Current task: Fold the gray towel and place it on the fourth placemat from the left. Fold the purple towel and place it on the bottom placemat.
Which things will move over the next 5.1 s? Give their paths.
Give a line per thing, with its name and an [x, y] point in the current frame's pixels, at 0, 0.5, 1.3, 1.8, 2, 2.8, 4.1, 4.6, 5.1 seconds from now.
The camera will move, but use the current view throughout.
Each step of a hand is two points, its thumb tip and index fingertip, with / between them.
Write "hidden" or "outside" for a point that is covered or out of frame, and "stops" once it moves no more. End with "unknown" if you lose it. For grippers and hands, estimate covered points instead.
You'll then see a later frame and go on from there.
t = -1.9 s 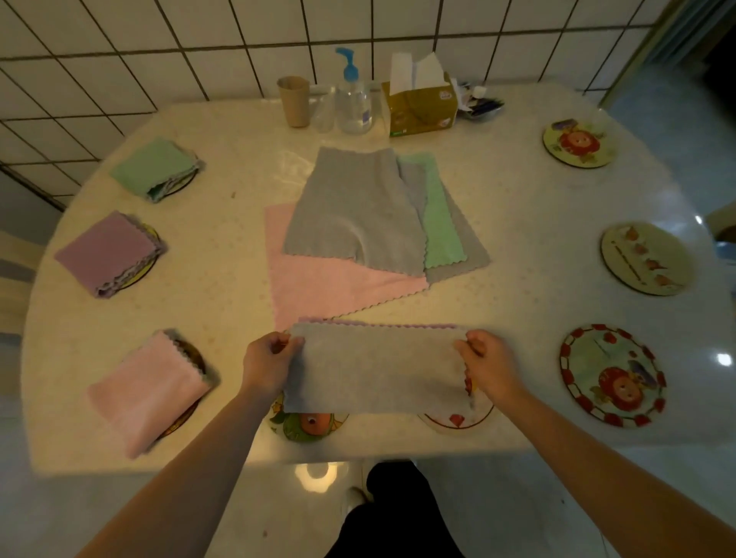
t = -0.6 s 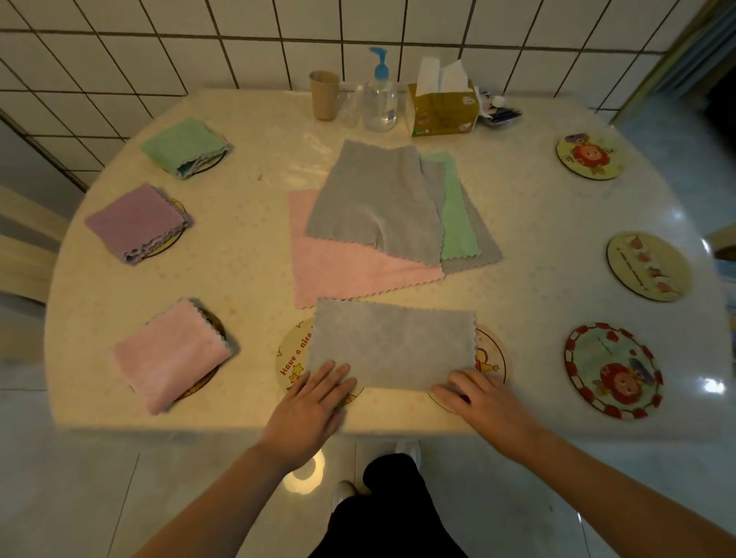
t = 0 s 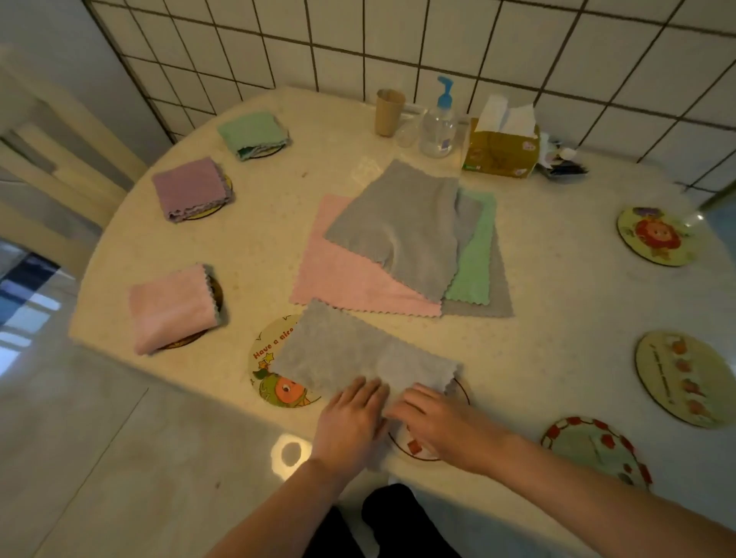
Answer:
gray towel: [362, 359] [365, 386] [344, 372] [343, 367] [310, 352] [297, 363] [288, 364] stops
purple towel with gray reverse: [403, 227] [403, 227] [403, 227] [403, 227] [403, 227] [403, 227] [411, 198] [440, 222] [448, 383]
left hand: [394, 421]/[387, 397] [370, 434]/[381, 412] [305, 394]/[310, 405] [319, 383]/[311, 386] [283, 371]/[283, 379] [258, 376]/[242, 360] [359, 199]/[362, 199] [367, 246]/[379, 226] [388, 456]/[401, 440]
right hand: [415, 433]/[387, 416] [441, 391]/[400, 389] [362, 340]/[375, 339] [348, 338]/[351, 338] [330, 329]/[328, 320] [340, 329]/[344, 325] [468, 195]/[473, 197] [546, 238]/[534, 235] [566, 459]/[550, 458]

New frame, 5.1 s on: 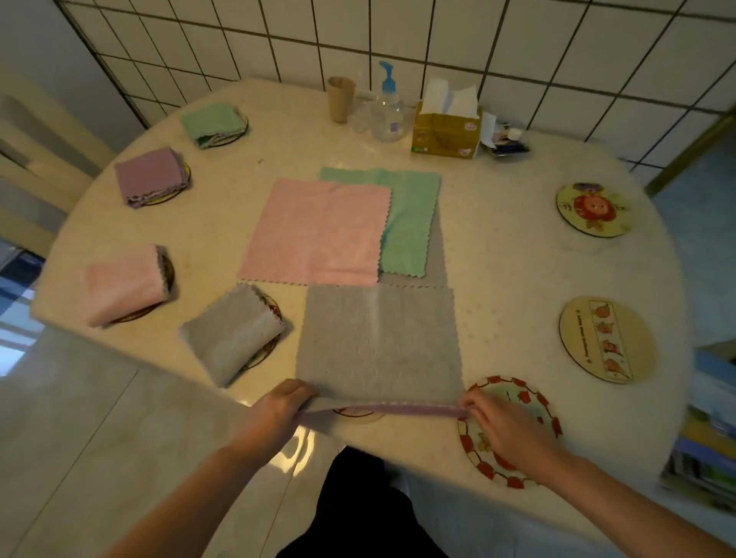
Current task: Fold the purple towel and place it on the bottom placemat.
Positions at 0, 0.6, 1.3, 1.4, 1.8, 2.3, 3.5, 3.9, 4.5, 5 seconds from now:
purple towel with gray reverse: [379, 349] [383, 338] [384, 331] [386, 327] [383, 331] [383, 332] [395, 397] [377, 368] [368, 363] [365, 362]
left hand: [309, 410]/[323, 395] [307, 319]/[312, 327] [311, 294]/[306, 293] [320, 309]/[318, 290] [346, 396]/[354, 365] [323, 382]/[328, 365] [393, 466]/[405, 434] [372, 387]/[371, 415] [341, 373]/[353, 390] [326, 356]/[323, 376]
right hand: [469, 408]/[459, 409] [464, 316]/[454, 311] [460, 298]/[467, 293] [457, 304]/[456, 289] [461, 412]/[420, 367] [474, 416]/[425, 369] [458, 407]/[423, 401] [438, 406]/[413, 378] [394, 330]/[403, 329] [390, 319]/[407, 332]

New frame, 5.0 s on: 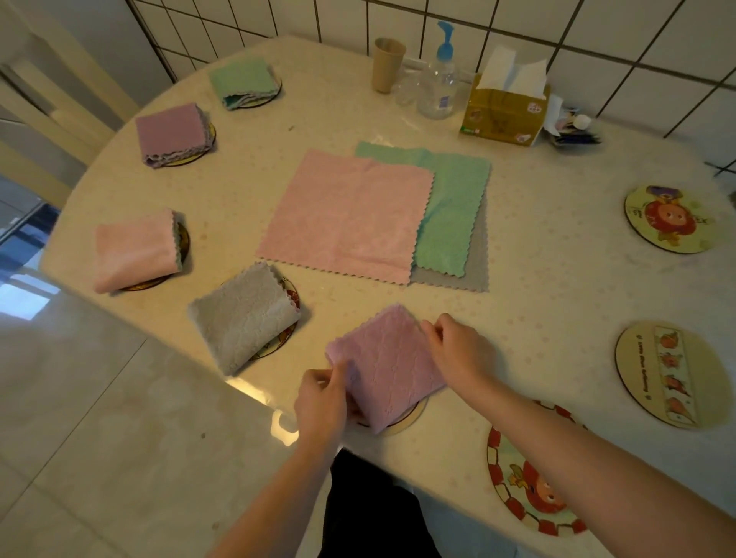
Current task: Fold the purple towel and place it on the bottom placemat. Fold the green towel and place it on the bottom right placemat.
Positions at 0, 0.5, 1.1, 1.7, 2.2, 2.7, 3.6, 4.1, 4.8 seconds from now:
purple towel with gray reverse: [386, 365] [386, 366] [375, 390] stops
green towel with pink reverse: [350, 215] [350, 215] [350, 215] [350, 215] [349, 214] [346, 185] [595, 260] [576, 393] [565, 354]
left hand: [347, 356]/[341, 376] [345, 348]/[338, 344] [323, 376]/[311, 367] [332, 347]/[331, 322] [333, 282]/[347, 259] [295, 234]/[308, 223] [493, 287]/[509, 265] [483, 434]/[510, 418] [504, 303]/[502, 312]
right hand: [422, 321]/[439, 338] [413, 359]/[432, 368] [426, 398]/[430, 392] [448, 363]/[449, 357] [409, 289]/[401, 276] [402, 175]/[402, 181] outside [691, 521]/[668, 503] [673, 353]/[667, 365]

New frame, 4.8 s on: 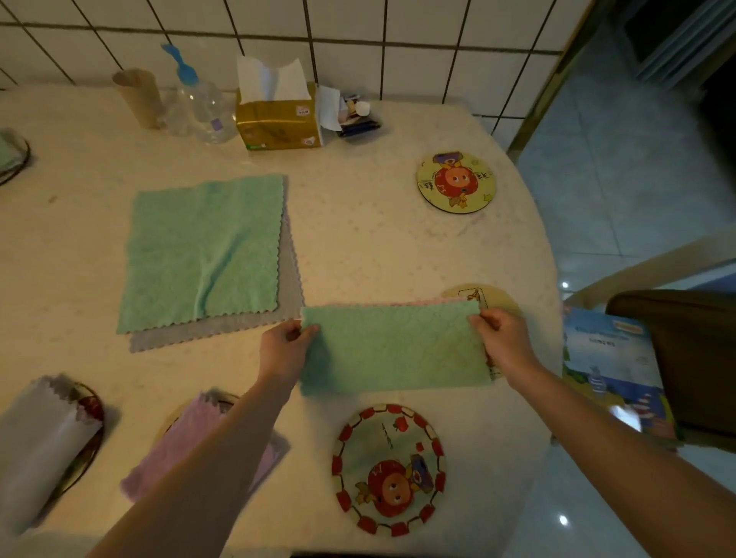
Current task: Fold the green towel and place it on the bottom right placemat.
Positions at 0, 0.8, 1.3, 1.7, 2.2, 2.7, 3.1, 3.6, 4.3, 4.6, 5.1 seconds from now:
green towel with pink reverse: [394, 346] [394, 342] [392, 344] [395, 352] [399, 440] [377, 411] [364, 396] [361, 397] [366, 393] [373, 386] [394, 473]
left hand: [315, 326]/[317, 334] [383, 417]/[382, 378] [355, 424]/[352, 388] [358, 415]/[353, 376] [394, 520]/[417, 481] [379, 454]/[385, 467] [340, 412]/[349, 418] [314, 405]/[295, 391] [319, 385]/[305, 382] [323, 387]/[309, 387] [339, 479]/[336, 471]
right hand: [472, 315]/[475, 325] [462, 400]/[423, 371] [504, 404]/[455, 374] [477, 392]/[452, 381] [457, 466]/[430, 452] [438, 447]/[419, 432] [387, 380]/[403, 385] [388, 376]/[403, 362] [395, 389]/[407, 382] [415, 378]/[417, 363] [445, 468]/[445, 452]

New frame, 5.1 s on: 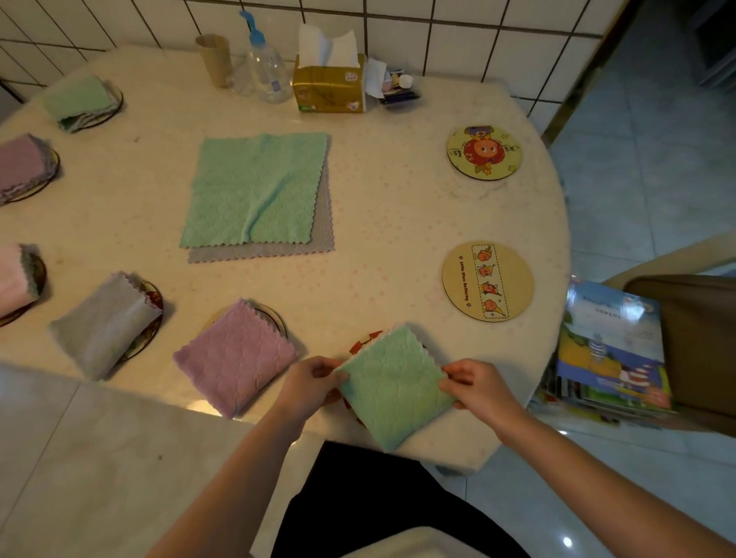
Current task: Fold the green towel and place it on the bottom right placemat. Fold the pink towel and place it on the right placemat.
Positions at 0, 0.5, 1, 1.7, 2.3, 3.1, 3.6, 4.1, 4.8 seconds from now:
pink towel with green reverse: [256, 190] [256, 190] [256, 190] [255, 188] [259, 148] [434, 287] [433, 268] [430, 261] [431, 252]
left hand: [347, 376]/[345, 372] [343, 377]/[342, 369] [282, 307]/[288, 298] [243, 237]/[252, 230] [209, 177]/[212, 162] [368, 348]/[382, 333] [365, 263]/[362, 272] [365, 234]/[357, 244] [415, 298]/[425, 276]
right hand: [439, 383]/[441, 372] [439, 384]/[446, 381] [385, 296]/[382, 287] [297, 230]/[297, 227] [302, 121]/[304, 123] [524, 342]/[521, 342] [522, 247]/[515, 250] [503, 222]/[498, 227] [480, 292]/[461, 268]

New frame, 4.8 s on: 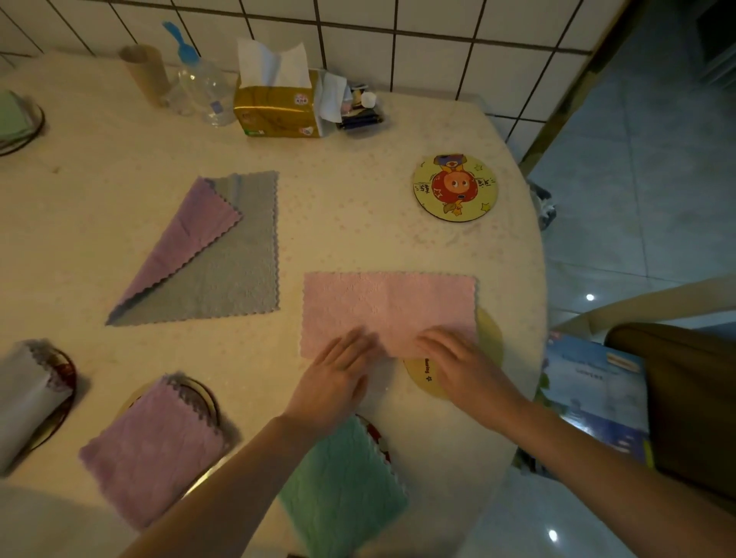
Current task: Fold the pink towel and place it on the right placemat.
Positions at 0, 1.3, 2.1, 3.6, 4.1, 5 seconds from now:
pink towel with green reverse: [389, 313] [362, 365] [340, 365] [326, 344] [346, 314] [458, 352]
left hand: [366, 375]/[379, 347] [322, 413]/[356, 367] [345, 402]/[362, 390] [293, 332]/[281, 327] [312, 318]/[298, 314] [380, 339]/[383, 335]
right hand: [441, 367]/[419, 339] [383, 444]/[357, 425] [419, 377]/[380, 363] [357, 337]/[379, 331] [384, 303]/[391, 311] [499, 341]/[506, 340]

